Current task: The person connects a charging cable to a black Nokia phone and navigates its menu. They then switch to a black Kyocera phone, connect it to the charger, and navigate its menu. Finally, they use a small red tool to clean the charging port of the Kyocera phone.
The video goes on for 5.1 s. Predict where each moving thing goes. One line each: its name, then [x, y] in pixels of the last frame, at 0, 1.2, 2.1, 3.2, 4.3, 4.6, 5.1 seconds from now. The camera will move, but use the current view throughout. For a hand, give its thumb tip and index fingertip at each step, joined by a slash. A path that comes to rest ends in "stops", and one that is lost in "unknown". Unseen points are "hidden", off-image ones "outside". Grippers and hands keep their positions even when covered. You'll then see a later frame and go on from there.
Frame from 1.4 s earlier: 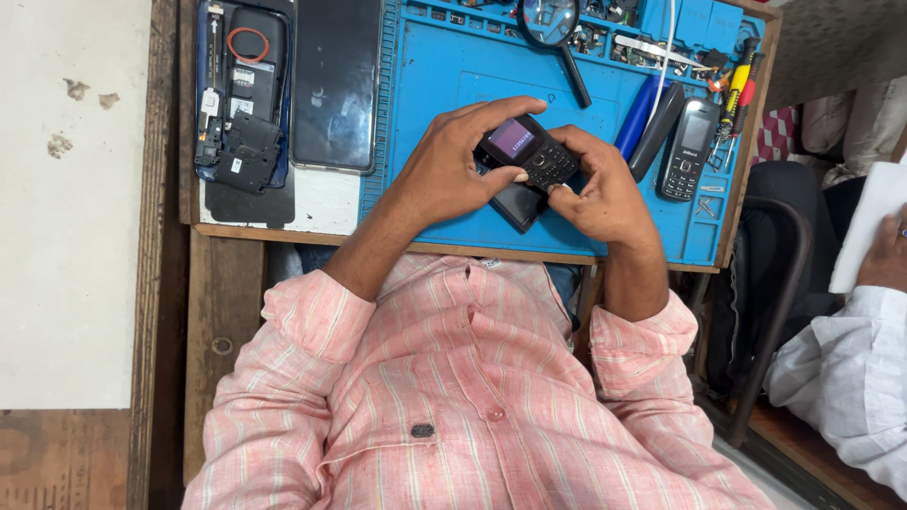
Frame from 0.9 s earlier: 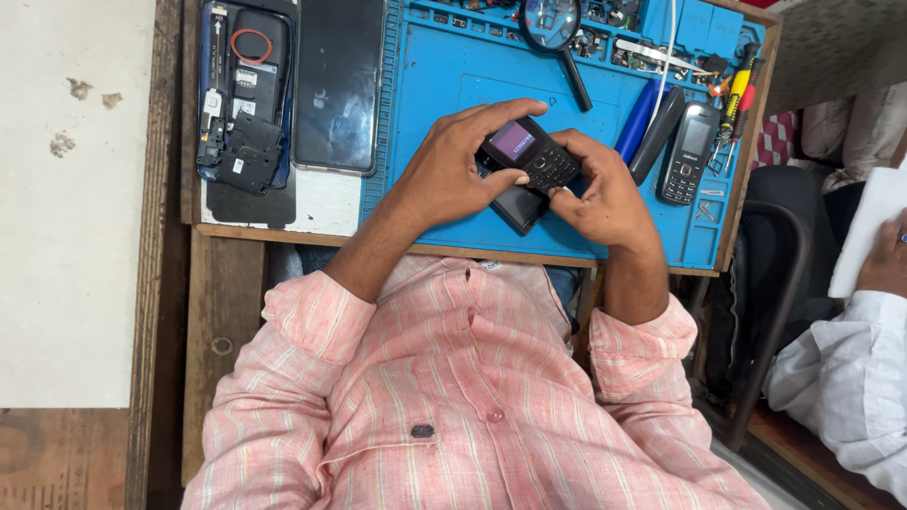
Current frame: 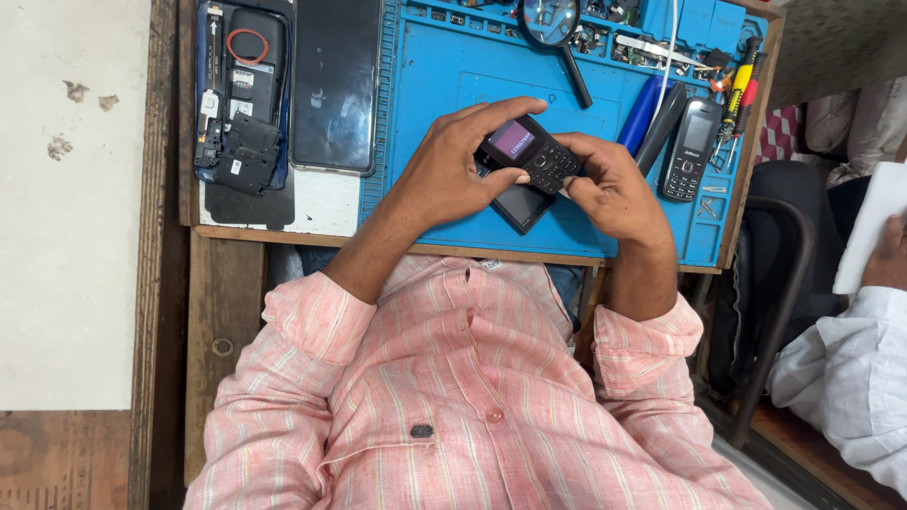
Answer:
small black keypad phone with no back cover: [533, 153] [530, 155] [526, 158] [530, 152] [539, 148] [539, 146] [519, 135]
left hand: [524, 184]/[543, 101] [525, 187]/[542, 104] [521, 188]/[541, 107] [522, 180]/[535, 100] [528, 148]/[518, 112] [516, 126]/[517, 110] [484, 95]/[491, 95]
right hand: [569, 186]/[537, 147] [578, 179]/[540, 147] [556, 158]/[545, 168] [528, 193]/[556, 131] [570, 159]/[566, 142] [571, 154]/[567, 143] [532, 198]/[564, 128]

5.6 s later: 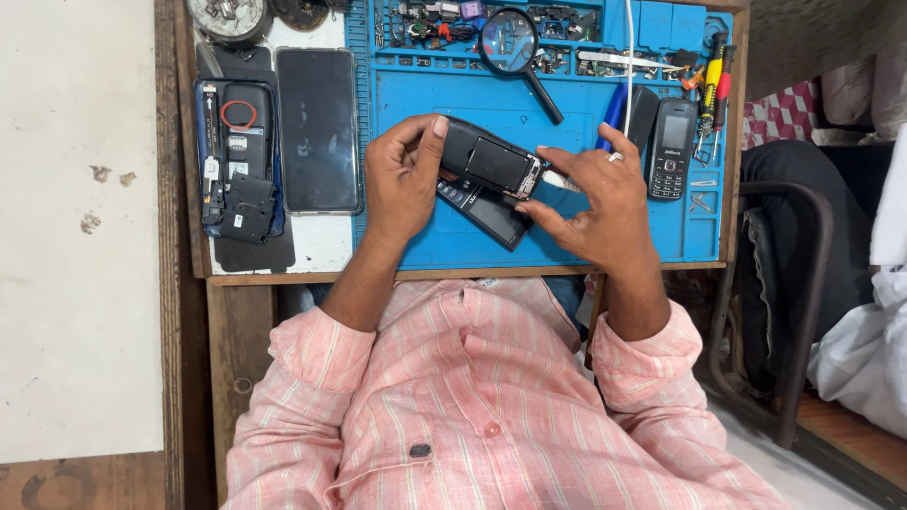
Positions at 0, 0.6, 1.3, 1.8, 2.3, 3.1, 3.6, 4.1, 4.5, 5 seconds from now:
small black keypad phone with no back cover: [489, 159] [502, 158] [509, 160] [588, 117] [562, 140] [487, 193] [489, 190] [493, 197] [489, 194] [486, 213]
black Karbonn keypad phone: [472, 201] [472, 201] [472, 201] [499, 198] [311, 53] [260, 125] [273, 141] stops
left hand: [442, 122]/[455, 123] [498, 194]/[478, 100] [496, 190]/[477, 111] [494, 248]/[509, 148] [349, 82]/[272, 43] [302, 129]/[215, 103] [433, 201]/[411, 127] [483, 226]/[484, 174] [469, 202]/[463, 176] [469, 188]/[467, 190]
right hand: [519, 208]/[542, 154] [526, 203]/[546, 155] [532, 201]/[550, 150] [567, 178]/[609, 126] [553, 192]/[588, 145] [509, 231]/[516, 173] [569, 198]/[592, 155] [612, 186]/[634, 147] [603, 188]/[655, 128] [538, 238]/[545, 191]

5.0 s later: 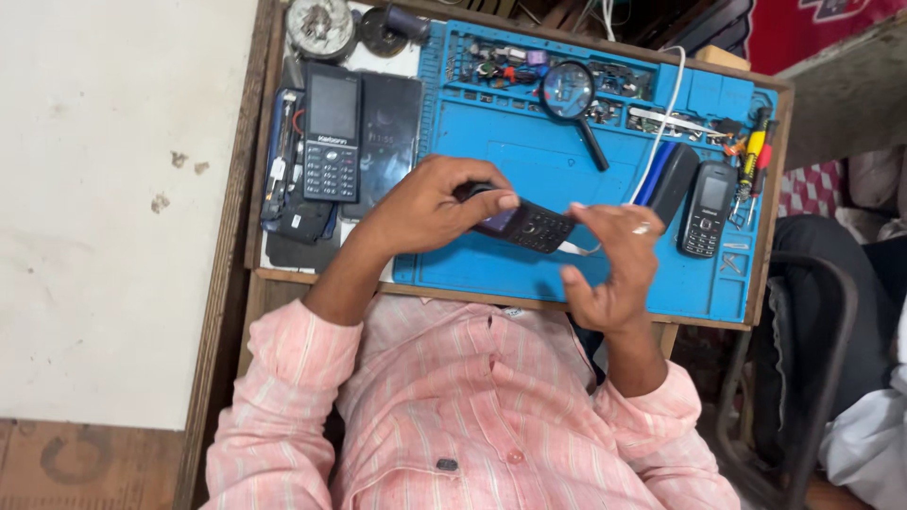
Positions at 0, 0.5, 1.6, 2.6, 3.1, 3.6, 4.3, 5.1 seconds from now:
small black keypad phone with no back cover: [522, 222] [545, 157] [555, 160] stops
left hand: [510, 197]/[506, 200] [538, 163]/[540, 122] [540, 190]/[543, 139] [542, 191]/[544, 143] [542, 191]/[543, 143] [538, 192]/[540, 144] [543, 188]/[545, 143] [539, 194]/[539, 151]
right hand: [567, 253]/[579, 210] [557, 196]/[544, 186] [556, 203]/[555, 182] [556, 204]/[555, 183] [556, 204]/[553, 184] [552, 207]/[552, 185] [554, 207]/[552, 182] [563, 199]/[561, 178]

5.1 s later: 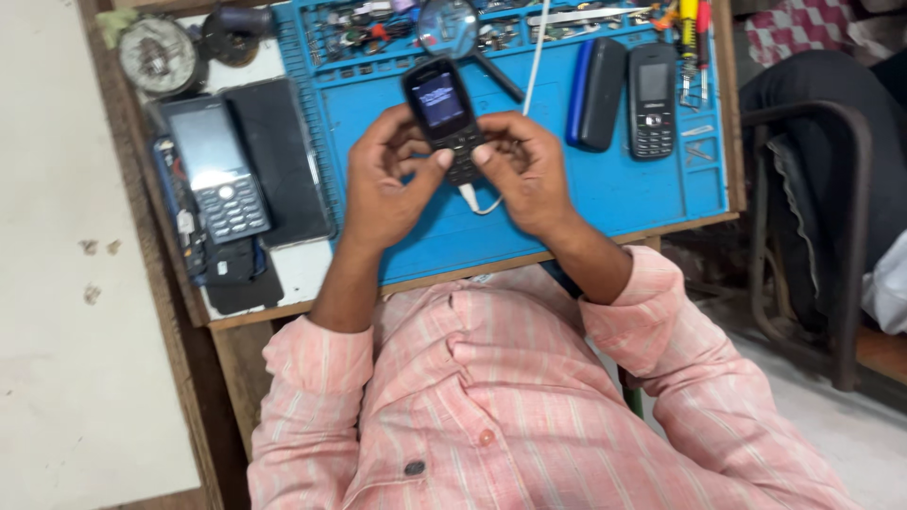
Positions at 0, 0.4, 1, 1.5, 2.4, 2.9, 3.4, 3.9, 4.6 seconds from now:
small black keypad phone with no back cover: [448, 120] [459, 131] [462, 138] stops
left hand: [447, 156]/[431, 109] [456, 171]/[438, 117] [455, 180]/[438, 123] stops
right hand: [475, 152]/[470, 129] [486, 146]/[481, 140] [487, 153]/[481, 146] stops

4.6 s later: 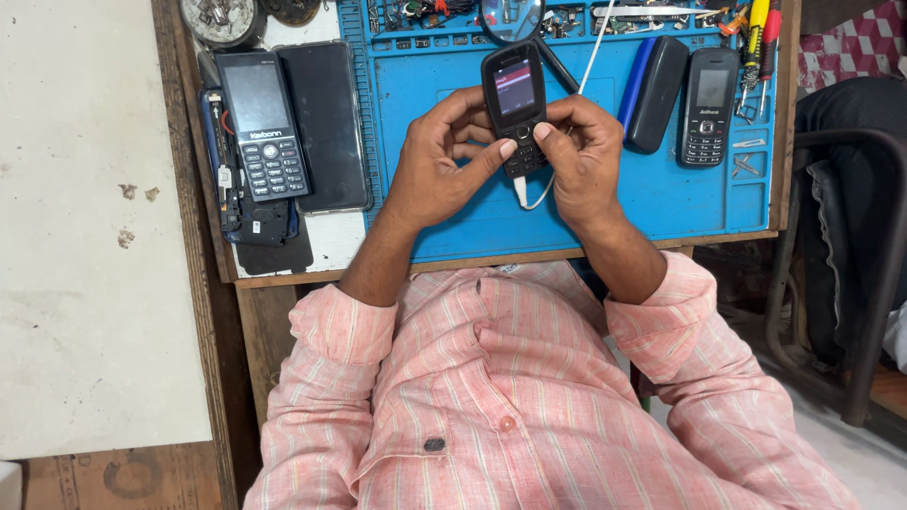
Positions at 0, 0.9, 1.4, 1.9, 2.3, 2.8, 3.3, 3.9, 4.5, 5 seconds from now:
small black keypad phone with no back cover: [517, 109] [506, 100] [492, 91] [494, 91] [495, 93] [495, 92] [496, 101] [461, 127] [463, 134] [467, 136]
left hand: [511, 146]/[504, 93] [492, 118]/[495, 86] [464, 96]/[482, 81] [467, 97]/[484, 78] [468, 100]/[487, 80] [467, 100]/[484, 80] [478, 108]/[488, 69] [446, 138]/[480, 53] [456, 141]/[479, 71] [465, 142]/[478, 77]
right hand: [540, 126]/[534, 123] [543, 129]/[535, 102] [545, 136]/[537, 105] [547, 136]/[538, 109] [548, 138]/[540, 112] [544, 138]/[537, 116] [521, 147]/[535, 124] [495, 164]/[523, 132] [494, 169]/[529, 115] [498, 168]/[530, 118]

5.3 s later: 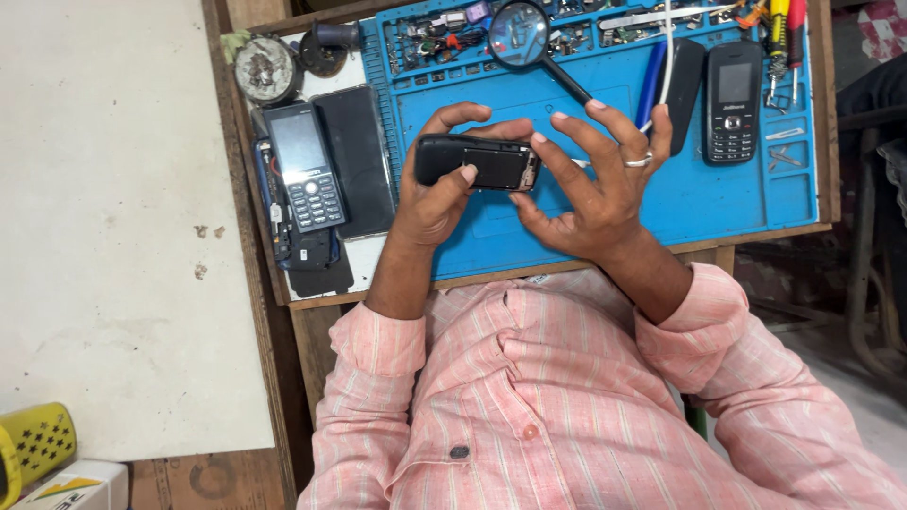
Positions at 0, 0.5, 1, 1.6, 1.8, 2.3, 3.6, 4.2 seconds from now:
small black keypad phone with no back cover: [478, 163] [485, 166] [487, 166] [497, 161] [508, 156] [517, 179] stops
left hand: [474, 168]/[482, 109] [483, 172]/[492, 114] [485, 177]/[499, 135] [496, 163]/[497, 116] [492, 164]/[477, 109] [494, 215]/[481, 155] [530, 208]/[507, 145] [528, 201]/[509, 147]
right hand: [510, 188]/[536, 140] [508, 198]/[537, 143] [511, 191]/[536, 147] [518, 193]/[538, 148] [529, 193]/[547, 142] [546, 202]/[541, 143] [573, 87]/[580, 50] [623, 53]/[637, 37]

